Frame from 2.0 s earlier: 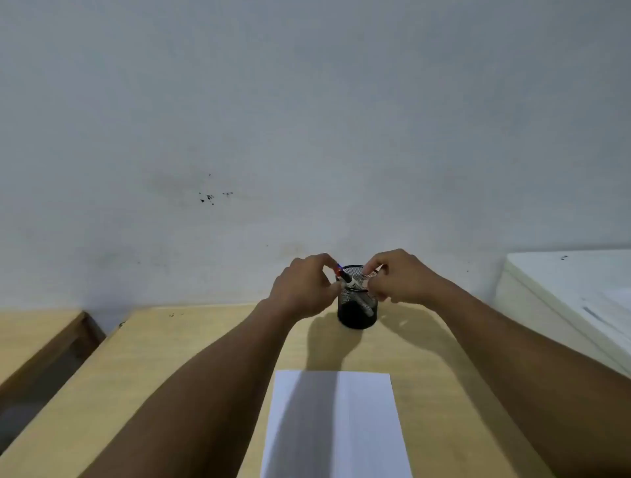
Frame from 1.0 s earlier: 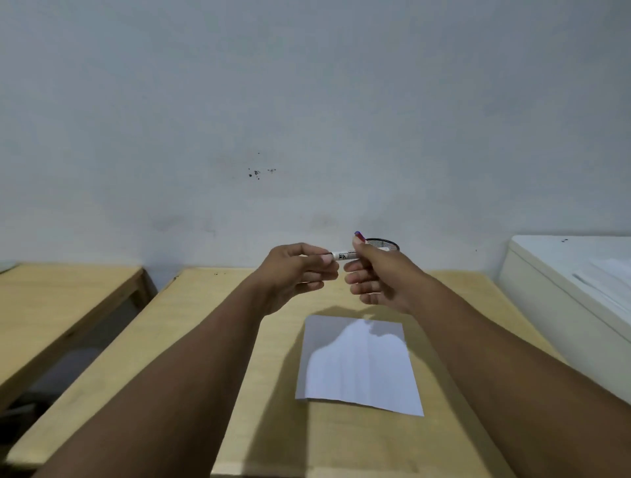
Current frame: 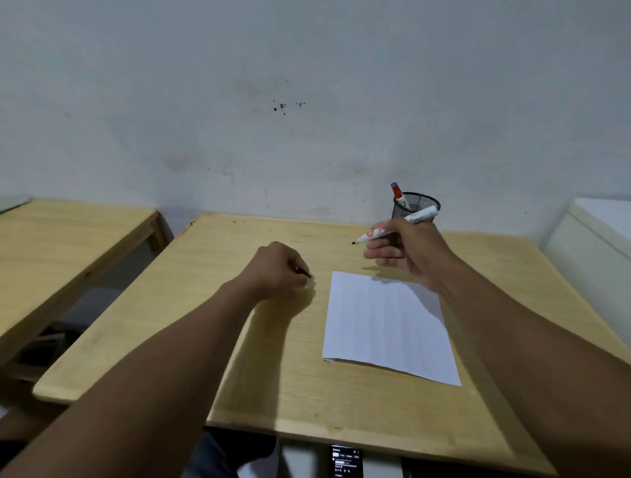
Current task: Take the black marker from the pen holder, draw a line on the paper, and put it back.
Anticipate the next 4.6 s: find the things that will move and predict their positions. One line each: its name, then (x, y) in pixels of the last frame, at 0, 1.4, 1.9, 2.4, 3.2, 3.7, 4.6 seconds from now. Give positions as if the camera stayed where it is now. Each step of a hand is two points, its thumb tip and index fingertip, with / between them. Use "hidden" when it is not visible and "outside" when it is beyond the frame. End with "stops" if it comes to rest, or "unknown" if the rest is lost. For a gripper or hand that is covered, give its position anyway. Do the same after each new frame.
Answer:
black marker: (396, 226) (370, 253) (368, 258) (401, 213) (424, 172) (430, 167) (411, 213)
black marker cap: (304, 272) (317, 280) (317, 280) (336, 248) (373, 185) (388, 174) hidden
left hand: (304, 280)/(309, 277) (342, 297)/(334, 272) (343, 298)/(333, 274) (321, 277)/(320, 275) (372, 192)/(369, 191) (386, 173)/(383, 179) (403, 186)/(403, 178)
right hand: (377, 230)/(372, 234) (347, 263)/(348, 267) (343, 271)/(349, 273) (371, 219)/(372, 221) (401, 178)/(392, 184) (408, 163)/(400, 174) (438, 191)/(443, 197)

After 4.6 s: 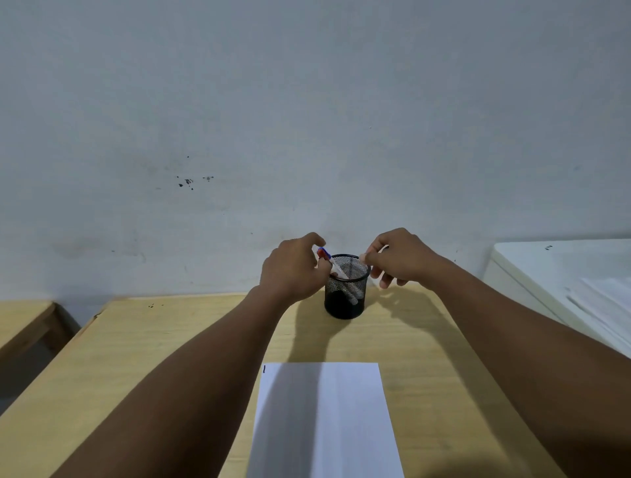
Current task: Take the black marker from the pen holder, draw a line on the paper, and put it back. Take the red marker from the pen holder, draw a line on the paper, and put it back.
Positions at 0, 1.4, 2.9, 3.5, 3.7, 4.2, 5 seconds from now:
red marker: (340, 278) (287, 240) (302, 337) (315, 321) (321, 286) (325, 261) (325, 265)
red marker cap: (322, 255) (248, 254) hidden hidden hidden (264, 286) hidden
left hand: (327, 258)/(327, 246) (240, 255)/(246, 258) (269, 396)/(251, 370) (252, 375)/(249, 374) (254, 334)/(249, 332) (263, 277)/(271, 287) (299, 250)/(289, 262)
right hand: (364, 258)/(371, 262) (272, 225)/(273, 251) (282, 350)/(281, 353) (294, 334)/(287, 343) (305, 295)/(296, 304) (305, 265)/(295, 275) (335, 254)/(342, 272)

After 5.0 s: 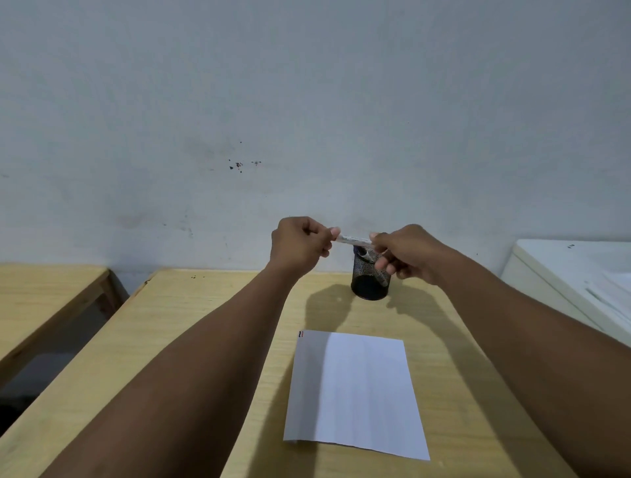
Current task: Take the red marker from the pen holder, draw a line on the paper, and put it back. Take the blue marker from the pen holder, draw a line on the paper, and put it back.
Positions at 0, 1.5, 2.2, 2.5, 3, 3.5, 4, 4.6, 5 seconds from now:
red marker: (361, 244) hidden (368, 265) stops
blue marker: hidden (351, 228) (321, 266) (318, 280) (336, 262) (341, 303) (337, 310) (358, 296) (363, 249)
blue marker cap: hidden (331, 207) (288, 291) (288, 308) (267, 316) hidden hidden (288, 327) (306, 269)
left hand: (338, 229)/(328, 240) (324, 200)/(321, 204) (283, 294)/(286, 295) (283, 307)/(289, 312) (263, 314)/(270, 320) (286, 333)/(288, 336) (284, 338)/(298, 340) (285, 323)/(285, 325) (303, 259)/(309, 272)
right hand: (370, 236)/(375, 252) (357, 227)/(361, 245) (306, 274)/(304, 278) (295, 286)/(299, 296) (316, 267)/(318, 269) (316, 318)/(317, 320) (313, 321)/(316, 322) (330, 301)/(330, 305) (342, 252)/(335, 260)

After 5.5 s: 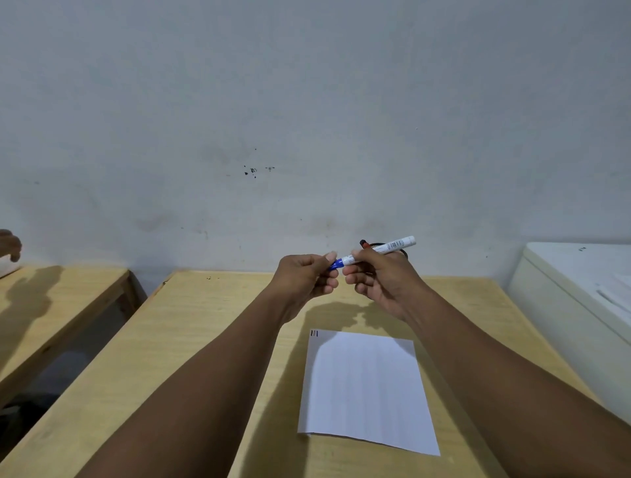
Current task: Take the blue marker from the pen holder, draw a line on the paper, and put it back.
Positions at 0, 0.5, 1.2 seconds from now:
blue marker: (374, 252) (371, 242) (388, 262)
blue marker cap: (336, 264) (345, 235) (380, 242)
left hand: (333, 256)/(337, 269) (341, 223)/(342, 234) (391, 229)/(375, 232)
right hand: (353, 253)/(351, 261) (375, 235)/(378, 251) (400, 238)/(404, 246)

